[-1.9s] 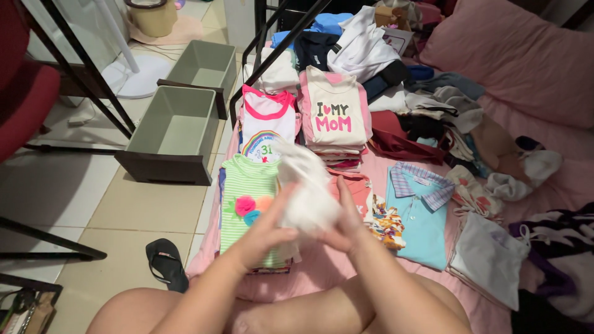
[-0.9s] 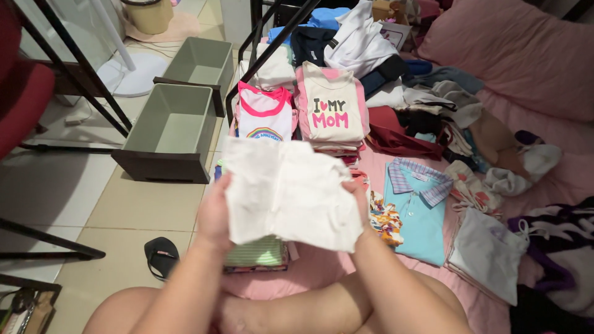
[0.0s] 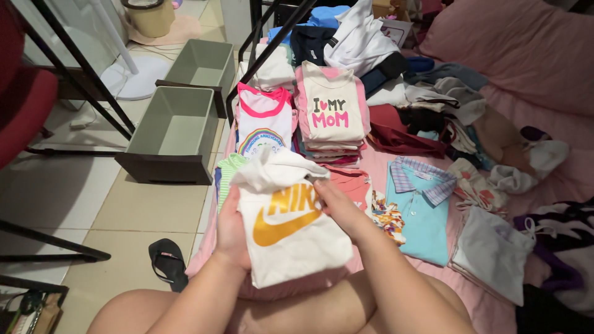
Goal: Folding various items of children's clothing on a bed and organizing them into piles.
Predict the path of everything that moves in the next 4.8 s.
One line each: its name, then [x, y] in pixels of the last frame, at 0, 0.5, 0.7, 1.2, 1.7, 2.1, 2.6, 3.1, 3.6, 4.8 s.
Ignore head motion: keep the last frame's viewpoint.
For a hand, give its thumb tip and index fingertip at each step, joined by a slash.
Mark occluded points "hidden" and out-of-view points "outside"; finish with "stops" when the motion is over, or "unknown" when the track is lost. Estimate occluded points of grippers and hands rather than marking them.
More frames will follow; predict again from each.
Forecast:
white Nike shirt: [291, 219] [311, 214] [318, 215] [256, 205] [255, 217] [255, 219] [254, 209] [253, 214] [253, 214] [264, 212]
left hand: [237, 184]/[279, 175] [270, 196]/[301, 192] [277, 198]/[307, 194] [233, 194]/[230, 177] [219, 211]/[216, 207] [233, 220]/[228, 214] [226, 180]/[223, 175] [274, 209]/[270, 184] [278, 212]/[269, 182] [234, 168]/[235, 169]
right hand: [319, 187]/[311, 189] [332, 190]/[312, 190] [339, 186]/[317, 185] [277, 211]/[275, 196] [284, 208]/[289, 184] [284, 213]/[290, 183] [289, 210]/[293, 175] [324, 214]/[324, 197] [327, 214]/[333, 196] [297, 166]/[291, 161]

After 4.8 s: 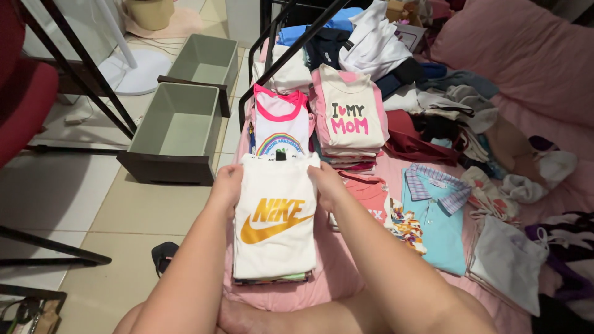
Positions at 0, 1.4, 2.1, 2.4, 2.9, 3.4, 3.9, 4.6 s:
white Nike shirt: [276, 216] [266, 221] [266, 221] [266, 221] [266, 221] [271, 209] [345, 196] [296, 272]
coral FLUX shirt: [366, 197] [360, 190] [299, 212] [307, 225] [331, 242] [361, 252] [384, 233] [384, 233]
left hand: [242, 167]/[242, 169] [295, 226]/[283, 191] [278, 208]/[300, 204] [245, 178]/[279, 164] [316, 234]/[339, 238] [246, 193]/[229, 179] [333, 244]/[334, 226] [286, 237]/[288, 223]
right hand: [307, 168]/[301, 163] [372, 188]/[363, 190] [350, 185]/[327, 193] [359, 178]/[324, 188] [353, 198]/[354, 181] [383, 185]/[390, 172] [322, 211]/[308, 212] [299, 254]/[283, 243]

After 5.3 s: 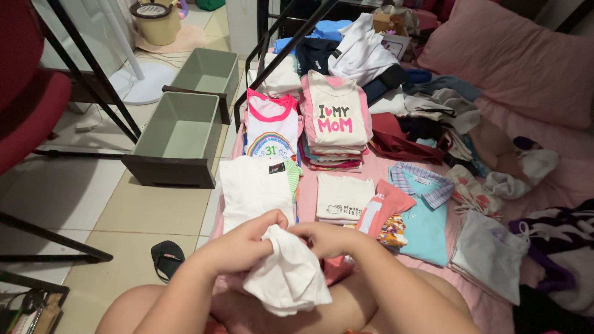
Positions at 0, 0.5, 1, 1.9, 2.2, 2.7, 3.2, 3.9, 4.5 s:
white Nike shirt: [288, 272] [262, 212] [259, 216] [257, 209] [259, 208] [270, 212] [255, 207] stops
white Hello Kitty shirt: [343, 199] [343, 199] [343, 199] [343, 199] [343, 199] [343, 199] [343, 199] [341, 194] [308, 201]
left hand: [277, 239]/[283, 228] [232, 195]/[246, 192] [230, 188]/[234, 190] [235, 168]/[238, 163] [233, 160]/[235, 164] [258, 170]/[258, 159] [278, 188]/[279, 174] [279, 278]/[290, 238] [286, 193]/[316, 195]
right hand: [297, 258]/[283, 236] [288, 212]/[276, 211] [287, 232]/[282, 234] [283, 245]/[283, 246] [281, 257]/[282, 260] [291, 212]/[292, 189] [297, 213]/[293, 198] [337, 216]/[335, 204] [333, 179]/[329, 166]

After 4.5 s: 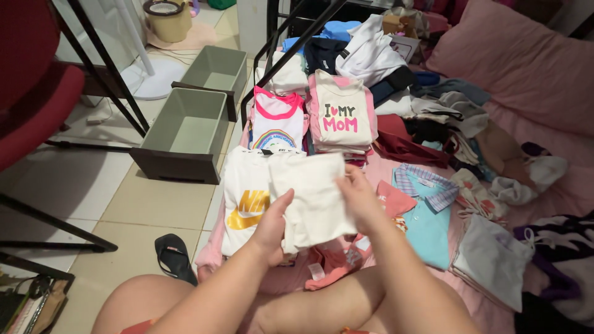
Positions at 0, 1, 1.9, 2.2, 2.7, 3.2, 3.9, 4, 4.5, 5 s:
white Hello Kitty shirt: [312, 199] [286, 208] [320, 194] [319, 202] [296, 211] [304, 186] [234, 221] [232, 220] [236, 221] [262, 219]
left hand: [290, 191]/[319, 194] [248, 203]/[273, 206] [231, 183]/[258, 182] [286, 190]/[307, 199] [277, 189]/[299, 191] [254, 191]/[261, 174] [234, 173]/[254, 169] [232, 174]/[252, 171] [232, 169]/[253, 167] [235, 172]/[257, 171]
right hand: [337, 179]/[333, 167] [344, 192]/[351, 180] [409, 170]/[391, 165] [359, 172]/[352, 168] [310, 201]/[303, 181] [345, 181]/[326, 173] [282, 236]/[277, 219] [278, 247]/[267, 227] [285, 234]/[274, 235] [285, 217]/[278, 205]

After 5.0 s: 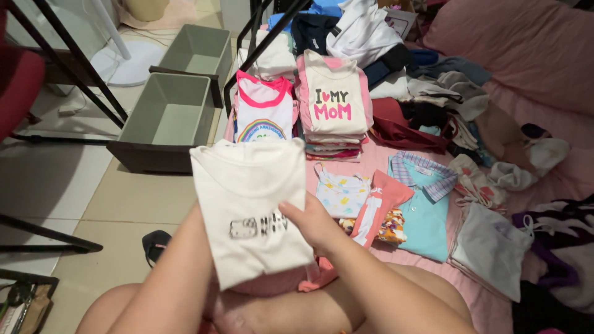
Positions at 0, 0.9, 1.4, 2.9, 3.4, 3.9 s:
white Hello Kitty shirt: [254, 212] [250, 204] [261, 189] [268, 116] [270, 107] [270, 107]
pastel print camisole: [342, 195] [342, 195] [342, 195] [342, 195] [344, 189] [339, 166]
left hand: [224, 159]/[249, 158] [210, 166]/[231, 167] [243, 172]/[259, 171] [254, 127]/[236, 120] [275, 148]/[264, 140] [296, 152]/[290, 140]
right hand: [279, 208]/[272, 194] [288, 190]/[286, 185] [292, 191]/[299, 163] [318, 182]/[314, 178] [315, 220]/[320, 200] [347, 173]/[346, 167]

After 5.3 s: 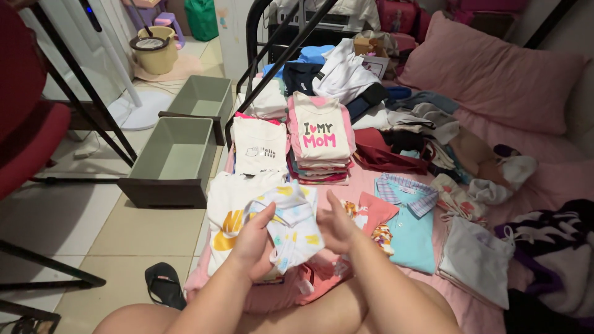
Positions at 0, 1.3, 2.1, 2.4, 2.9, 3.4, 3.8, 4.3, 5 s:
coral FLUX shirt: [369, 219] [369, 219] [369, 219] [356, 251] [353, 247] [314, 234] stops
pastel print camisole: [288, 223] [308, 214] [485, 261] [476, 256] [482, 255] stops
orange floral garment: [381, 238] [381, 238] [381, 238] [381, 238] [381, 238] [379, 233] [343, 240] [359, 241] [366, 243]
left hand: [273, 204]/[298, 202] [282, 199]/[307, 197] [334, 239]/[343, 241] [340, 251]/[342, 251] [342, 245]/[340, 241] [342, 241]/[324, 206] [326, 216]/[349, 222] [341, 223]/[354, 224] [345, 243]/[337, 234]
right hand: [323, 194]/[299, 208] [340, 191]/[312, 204] [470, 300]/[470, 278] [475, 300]/[467, 271] [401, 269]/[403, 248] [395, 217]/[381, 210] [353, 246]/[357, 216] [384, 219]/[367, 221] [398, 226]/[412, 219]

